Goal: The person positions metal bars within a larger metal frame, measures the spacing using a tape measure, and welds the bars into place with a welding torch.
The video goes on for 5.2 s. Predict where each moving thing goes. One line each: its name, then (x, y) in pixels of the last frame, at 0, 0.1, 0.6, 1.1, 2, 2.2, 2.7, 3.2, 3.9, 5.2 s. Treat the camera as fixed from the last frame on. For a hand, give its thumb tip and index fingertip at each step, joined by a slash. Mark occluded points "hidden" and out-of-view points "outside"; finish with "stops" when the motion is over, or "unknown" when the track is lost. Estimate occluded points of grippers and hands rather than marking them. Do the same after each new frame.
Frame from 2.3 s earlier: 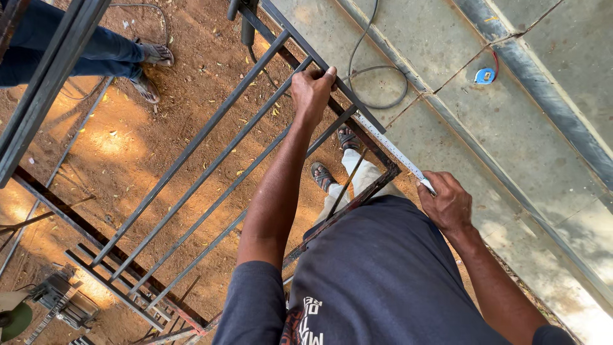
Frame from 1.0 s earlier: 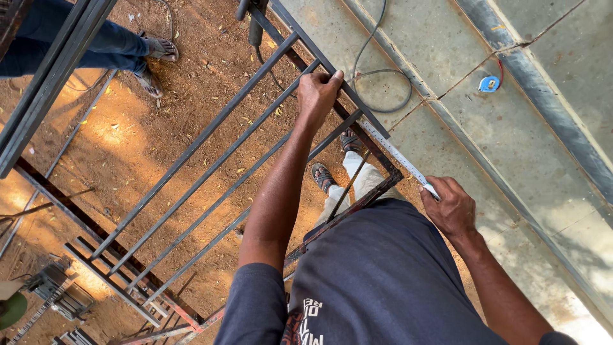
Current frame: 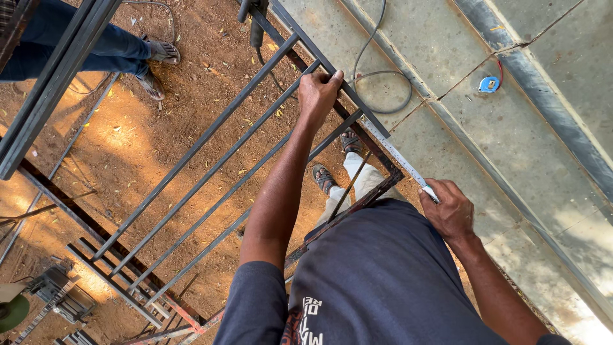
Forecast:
white and green tape measure: (434, 196) (434, 196) (434, 197) (434, 194) (407, 187) (346, 179) (238, 277) (201, 319) (273, 231) (359, 134)
left hand: (340, 74)/(338, 86) (340, 74)/(337, 86) (341, 74)/(337, 86) (341, 74)/(338, 87) (317, 135)/(319, 151) (334, 185)/(327, 171) (248, 269)/(239, 270) (204, 311)/(199, 320) (264, 237)/(264, 229) (181, 282)/(172, 294)
right hand: (422, 193)/(426, 182) (422, 193)/(426, 182) (422, 194)/(426, 183) (423, 193)/(427, 181) (394, 193)/(398, 171) (345, 188)/(342, 163) (306, 227)/(281, 202) (317, 201)/(300, 178) (278, 240)/(257, 234) (356, 147)/(345, 136)

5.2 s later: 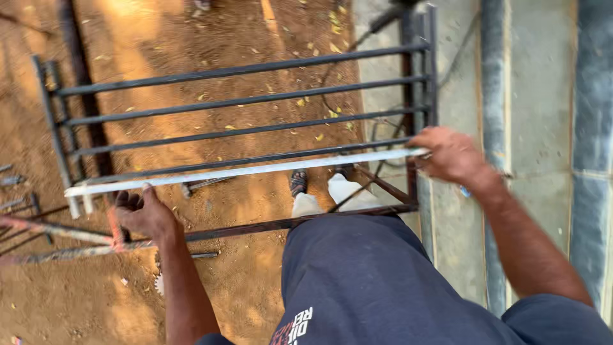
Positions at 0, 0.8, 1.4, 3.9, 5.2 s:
white and green tape measure: (427, 153) (459, 148) (461, 147) (472, 51) (457, 47)
left hand: (147, 181)/(127, 188) (388, 128)/(377, 125) (378, 137)/(368, 134) (233, 81)/(240, 82) (427, 79)/(415, 76)
right hand: (416, 162)/(412, 148) (452, 148)/(449, 142) (454, 148)/(450, 142) (463, 58)/(462, 48) (451, 51)/(450, 42)

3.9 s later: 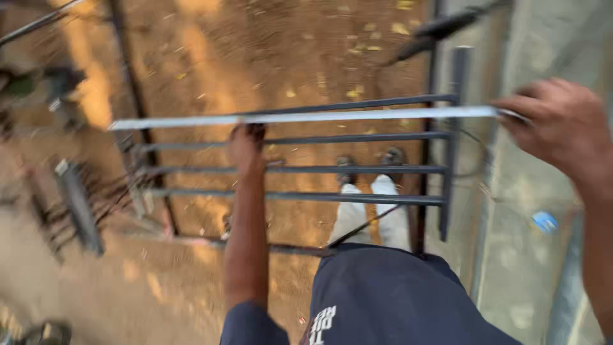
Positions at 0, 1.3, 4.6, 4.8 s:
white and green tape measure: (513, 116) (504, 99) (491, 231) (488, 238)
left hand: (244, 118)/(251, 119) (455, 132)/(445, 123) (399, 211)/(395, 192) (395, 207)/(394, 196)
right hand: (499, 123)/(498, 110) (493, 103)/(495, 90) (482, 242)/(478, 230) (482, 243)/(480, 232)

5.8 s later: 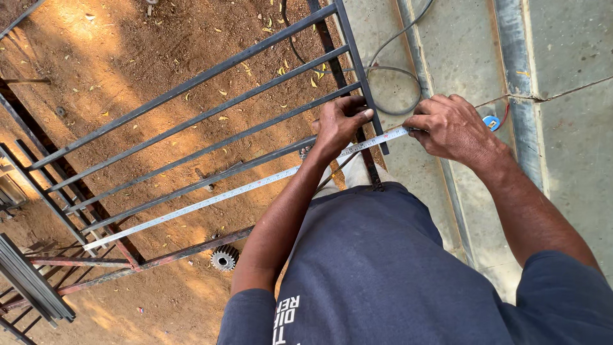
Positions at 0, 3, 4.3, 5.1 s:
white and green tape measure: (418, 129) hidden outside (335, 71)
left hand: (370, 115)/(364, 101) (316, 107)/(311, 90) (321, 95)/(315, 87) (223, 129)/(227, 120)

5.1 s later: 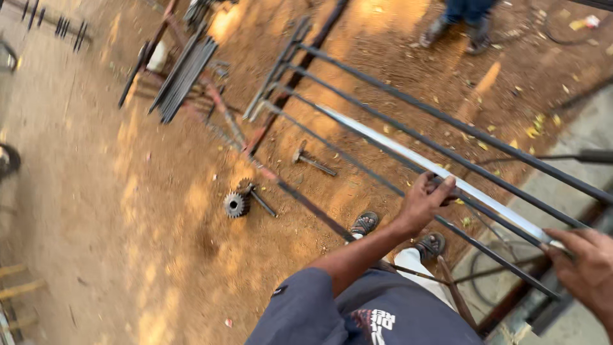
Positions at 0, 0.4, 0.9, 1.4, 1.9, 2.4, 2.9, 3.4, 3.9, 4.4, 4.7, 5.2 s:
white and green tape measure: (557, 246) (416, 222) (262, 171) (245, 150) (232, 147) (232, 147) hidden hidden hidden hidden hidden hidden
black welding electrode holder with rod: (596, 156) (596, 156) (596, 156) (596, 156) (596, 156) (596, 156) (585, 157) outside outside (419, 271) (400, 316) (400, 333)
left hand: (449, 181)/(443, 176) (365, 188)/(365, 180) (273, 176)/(265, 162) (252, 155)/(239, 146) (281, 144)/(274, 135) (338, 192)/(335, 180) (387, 210)/(388, 197) (490, 196)/(497, 191) outside (570, 307)/(578, 308) (561, 288)/(568, 290) (560, 249)/(581, 254)
right hand: (549, 248)/(551, 234) (410, 226)/(415, 204) (309, 197)/(316, 182) (382, 235)/(403, 219) (610, 299)/outside outside (609, 165)/outside outside outside (413, 278)/(457, 273) (396, 312)/(434, 320) (401, 332)/(423, 340)

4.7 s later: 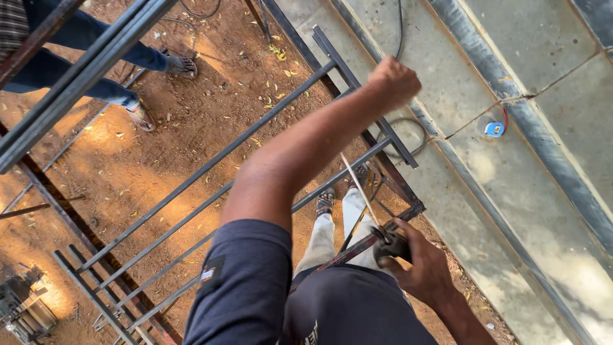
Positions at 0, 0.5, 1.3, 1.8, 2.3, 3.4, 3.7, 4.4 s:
black welding electrode holder with rod: (394, 245) (411, 247) (410, 239) (412, 236) (409, 238) (407, 234) stops
left hand: (398, 97)/(402, 92) (368, 85)/(375, 72) (372, 76)/(374, 71) (363, 75)/(368, 69) (367, 76)/(370, 72) (372, 77)/(372, 71) (370, 77)/(369, 74) (372, 80)/(374, 68)
right hand: (385, 258)/(401, 221) (407, 252)/(419, 231) (407, 240)/(420, 221) (409, 235)/(421, 215) (404, 238)/(416, 222) (399, 236)/(414, 214) stops

